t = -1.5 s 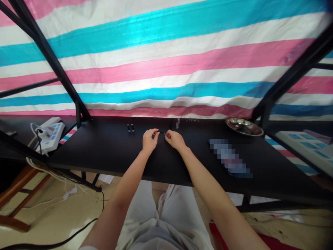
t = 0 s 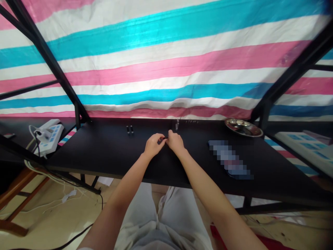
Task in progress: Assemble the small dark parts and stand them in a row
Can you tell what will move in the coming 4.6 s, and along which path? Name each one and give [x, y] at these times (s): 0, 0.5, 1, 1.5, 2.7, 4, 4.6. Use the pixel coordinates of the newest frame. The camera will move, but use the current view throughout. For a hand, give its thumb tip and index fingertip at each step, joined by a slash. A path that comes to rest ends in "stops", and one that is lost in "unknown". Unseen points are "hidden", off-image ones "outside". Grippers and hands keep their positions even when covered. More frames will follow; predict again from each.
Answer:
small black cap with thin stem: [161, 140] [154, 135] [154, 131] [153, 131] [136, 126] stops
small translucent tube: [166, 139] [160, 134] [158, 135] [156, 137] hidden [137, 130] [137, 130]
left hand: [165, 140]/[165, 138] [160, 135]/[157, 133] [158, 132]/[156, 131] [160, 134]/[159, 136] [138, 130]/[137, 130] [148, 132]/[147, 132] [170, 132]/[174, 123]
right hand: [167, 139]/[168, 136] [163, 137]/[162, 135] [160, 137]/[161, 135] [160, 137]/[159, 134] [161, 137]/[159, 137] [175, 134]/[175, 132] [173, 134]/[175, 129]

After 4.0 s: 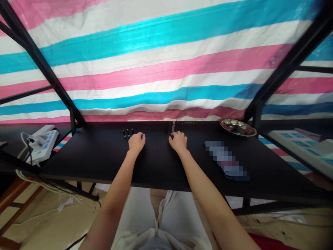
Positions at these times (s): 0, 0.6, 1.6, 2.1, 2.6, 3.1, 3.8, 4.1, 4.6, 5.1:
small black cap with thin stem: hidden hidden [149, 137] [146, 133] [148, 132] [149, 132] [155, 134] [155, 136] [146, 132] [137, 131]
small translucent tube: hidden hidden [172, 129] [160, 129] [160, 131] [158, 132] [161, 134] [158, 138] [146, 136] [136, 135]
left hand: [143, 135]/[143, 136] [166, 135]/[170, 125] [152, 136]/[153, 134] [148, 133]/[147, 132] [150, 133]/[148, 132] [149, 133]/[149, 132] [158, 137]/[157, 134] [159, 139]/[158, 138] [152, 136]/[150, 137] [139, 135]/[137, 135]
right hand: [171, 137]/[171, 135] [169, 137]/[171, 132] [166, 136]/[169, 131] [162, 136]/[161, 136] [164, 132]/[164, 133] [164, 132]/[163, 133] [163, 131]/[163, 131] [158, 135]/[158, 136] stops

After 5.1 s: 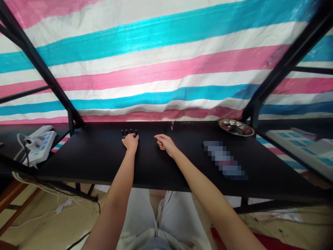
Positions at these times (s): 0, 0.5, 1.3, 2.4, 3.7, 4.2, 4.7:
small translucent tube: hidden hidden hidden [171, 127] [160, 130] stops
left hand: [138, 135]/[136, 135] [138, 134]/[136, 135] [163, 140]/[164, 131] [155, 136]/[156, 134] [148, 133]/[147, 133] stops
right hand: [156, 136]/[156, 137] [156, 137]/[155, 138] [173, 134]/[174, 130] [166, 132]/[169, 129] [166, 132]/[164, 131] stops

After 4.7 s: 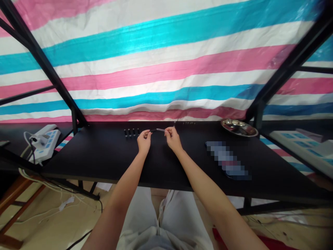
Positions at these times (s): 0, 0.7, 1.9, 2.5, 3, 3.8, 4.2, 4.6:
small black cap with thin stem: [151, 131] [155, 130] [157, 134] [148, 131] [144, 129] stops
small translucent tube: [161, 130] [163, 130] [161, 135] [147, 135] [144, 133] stops
left hand: [150, 133]/[150, 131] [156, 135]/[153, 127] [159, 135]/[158, 133] [151, 134]/[151, 134] [145, 133]/[144, 134] [153, 138]/[152, 141] [157, 141]/[157, 143] [158, 140]/[158, 143]
right hand: [166, 131]/[166, 131] [168, 129]/[169, 130] [162, 134]/[162, 132] [163, 133]/[164, 134] [162, 134]/[163, 134] [171, 129]/[175, 127] [166, 127]/[172, 127] [165, 127]/[166, 128]

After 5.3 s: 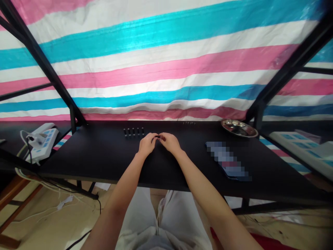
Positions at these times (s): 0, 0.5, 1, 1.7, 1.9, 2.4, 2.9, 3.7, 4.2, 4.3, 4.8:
small black cap with thin stem: [156, 138] [154, 133] [155, 136] [155, 136] [155, 136] [157, 137] [154, 132] [147, 129] stops
small translucent tube: [160, 138] [164, 133] [164, 134] [164, 135] [164, 135] [161, 135] [157, 135] [147, 133] stops
left hand: [156, 138]/[158, 135] [153, 135]/[154, 132] [157, 136]/[157, 134] [157, 137]/[157, 134] [157, 137]/[157, 134] [158, 139]/[158, 136] [151, 133]/[150, 129] [139, 129]/[140, 129] [142, 130]/[143, 130] [144, 131]/[145, 130] [160, 145]/[161, 141]
right hand: [160, 139]/[158, 137] [167, 134]/[165, 132] [166, 135]/[165, 133] [164, 136]/[163, 134] [164, 135]/[162, 133] [162, 137]/[160, 133] [156, 137]/[155, 134] [147, 135]/[148, 135] [147, 134]/[148, 134] [147, 135]/[148, 134] [165, 136]/[163, 136]

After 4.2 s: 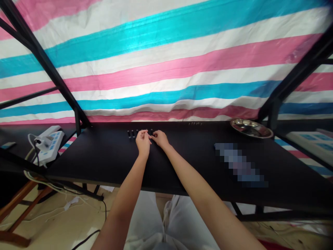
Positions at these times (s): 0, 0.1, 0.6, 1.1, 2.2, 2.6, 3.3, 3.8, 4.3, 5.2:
small black cap with thin stem: [151, 131] [151, 131] [152, 131] [152, 131] [152, 131] [156, 133] [164, 138] [163, 140] [163, 141] [156, 138]
small translucent tube: [152, 135] [152, 135] [153, 135] [153, 135] [153, 135] [158, 136] [168, 139] [169, 140] [169, 140] [164, 139]
left hand: [146, 132]/[147, 132] [148, 133]/[150, 132] [165, 147]/[167, 143] [166, 148]/[167, 142] [161, 143]/[162, 136] [157, 136]/[153, 127] [166, 140]/[165, 137] [166, 140]/[165, 139] [162, 138]/[163, 146] [156, 134]/[157, 137]
right hand: [151, 136]/[152, 136] [152, 137]/[152, 136] [170, 138]/[168, 137] [172, 142]/[169, 138] [171, 143]/[168, 139] [170, 142]/[168, 140] [172, 134]/[169, 134] [171, 134]/[170, 134] [170, 135]/[169, 134] [167, 140]/[164, 137]

